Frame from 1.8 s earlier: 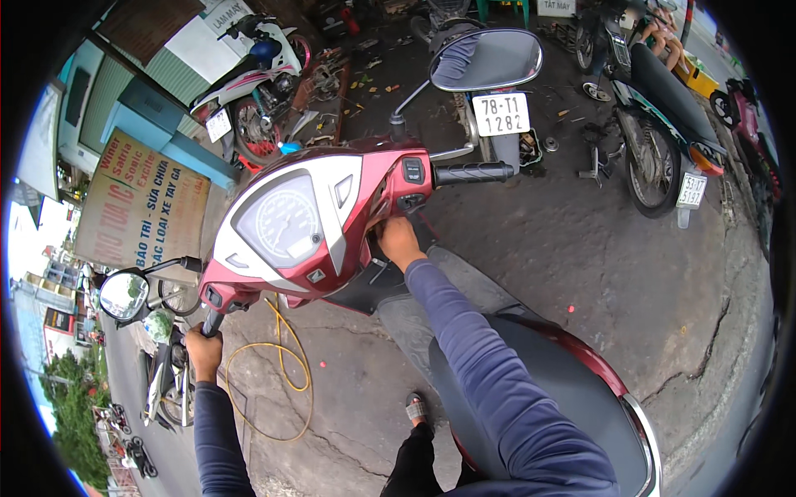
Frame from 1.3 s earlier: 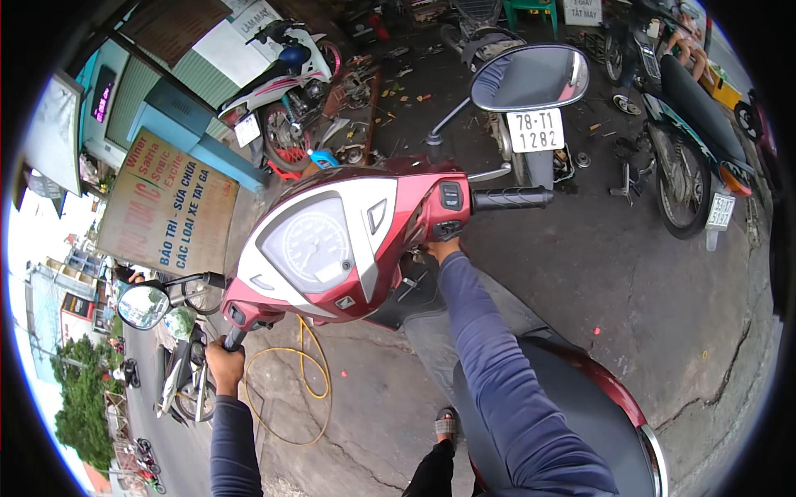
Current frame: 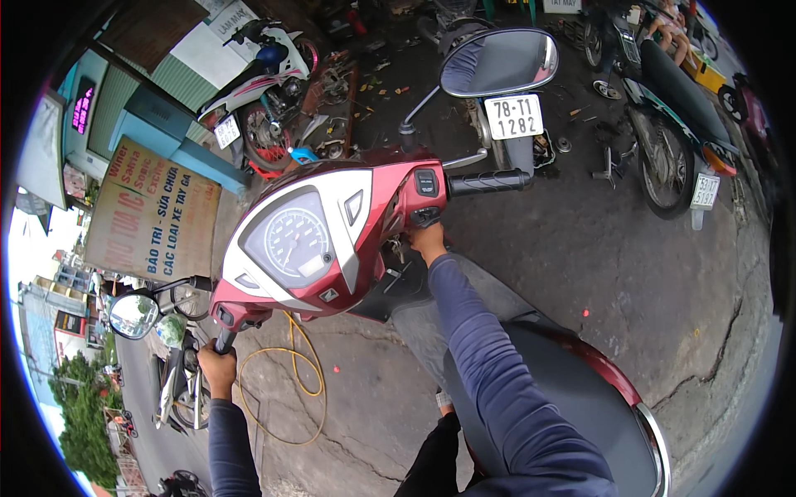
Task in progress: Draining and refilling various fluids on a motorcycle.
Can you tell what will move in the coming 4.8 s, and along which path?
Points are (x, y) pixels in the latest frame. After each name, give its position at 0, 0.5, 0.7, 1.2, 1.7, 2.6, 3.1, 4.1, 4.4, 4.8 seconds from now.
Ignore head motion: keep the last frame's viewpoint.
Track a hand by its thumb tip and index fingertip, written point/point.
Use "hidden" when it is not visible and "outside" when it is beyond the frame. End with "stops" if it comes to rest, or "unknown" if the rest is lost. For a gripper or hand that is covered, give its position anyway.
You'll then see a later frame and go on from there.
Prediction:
ignition key bunch: (397, 263) (375, 276) (359, 282) (359, 282) hidden hidden hidden hidden hidden hidden
black scooter seat: (572, 400) (572, 400) (572, 400) (531, 423) (436, 400) (291, 253) (285, 246) stops
left hand: (228, 350)/(225, 347) (216, 365)/(211, 360) (205, 374)/(201, 372) (360, 411)/(359, 407) unknown
right hand: (408, 231)/(414, 220) (381, 242)/(390, 233) (436, 346)/(447, 343) (637, 486)/(620, 490) unknown

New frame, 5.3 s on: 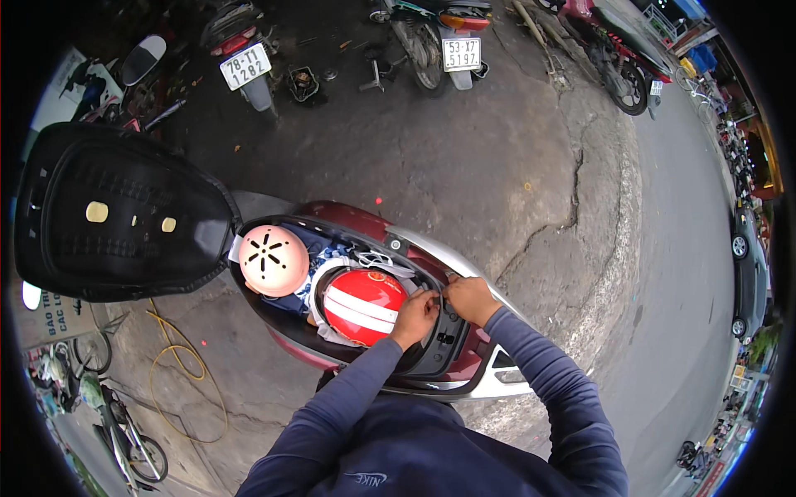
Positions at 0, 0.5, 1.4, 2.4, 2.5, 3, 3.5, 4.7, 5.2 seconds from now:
blue coolant bottle: hidden hidden hidden (130, 171) (130, 171) (130, 171) (130, 171) (90, 222) (81, 330)
white bottle cap: hidden hidden hidden (117, 168) (117, 168) (117, 168) (117, 168) (80, 217) (61, 319)
left hand: (436, 306)/(438, 294) (448, 310)/(449, 296) (447, 345)/(453, 335) (227, 391)/(227, 390) (199, 399)/(200, 400) (166, 404)/(165, 405) (109, 335)/(111, 336) (81, 230)/(82, 219) (76, 328)/(76, 326)
right hand: (453, 297)/(454, 298) (457, 310)/(454, 300) (458, 350)/(455, 338) (343, 358)/(345, 356) (287, 360)/(287, 356) (201, 335)/(206, 335) (146, 253)/(149, 250) (92, 230)/(94, 216) (87, 326)/(93, 323)

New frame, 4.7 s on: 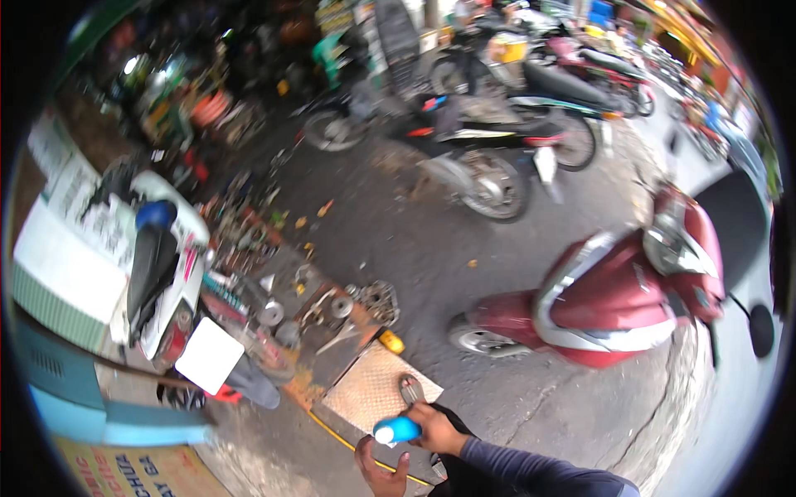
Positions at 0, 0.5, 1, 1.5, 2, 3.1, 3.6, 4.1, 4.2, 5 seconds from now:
blue coolant bottle: (400, 430) (635, 495) (728, 423) (752, 326) (744, 284) (730, 276) (740, 304) (734, 322) (732, 337) (724, 278)
white bottle cap: (383, 435) (663, 492) hidden hidden (757, 258) (745, 248) (755, 276) (754, 297) (748, 286) (732, 261)
left hand: (407, 454)/(377, 437) outside/(645, 490) unknown
right hand: (410, 440)/(403, 415) outside/(627, 477) (701, 440)/(707, 423) (732, 340)/(740, 330) (729, 296)/(732, 288) (720, 292)/(723, 292) (730, 320)/(732, 322) (726, 340)/(729, 349) (726, 331)/(730, 342) (722, 281)/(726, 285)

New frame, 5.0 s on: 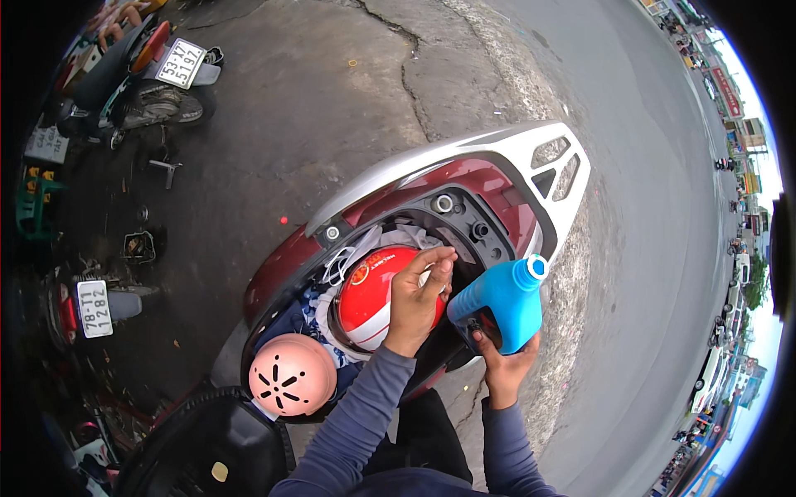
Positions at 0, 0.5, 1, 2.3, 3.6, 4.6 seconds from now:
blue coolant bottle: (498, 304) (490, 274) (498, 294) (456, 275) (458, 282) (457, 284)
white bottle cap: (501, 306) (435, 274) hidden (425, 251) hidden hidden
red helmet with white stripes: (379, 296) (379, 296) (362, 306) (339, 311) stops
left hand: (448, 261)/(454, 253) (472, 270)/(458, 244) (432, 296)/(429, 299) (458, 241)/(448, 228) (461, 237)/(449, 229) (463, 235)/(450, 229)
right hand: (477, 333)/(515, 307) (467, 306)/(503, 284) (479, 323)/(519, 297) (439, 307)/(479, 290) (448, 311)/(483, 291) (453, 309)/(486, 289)

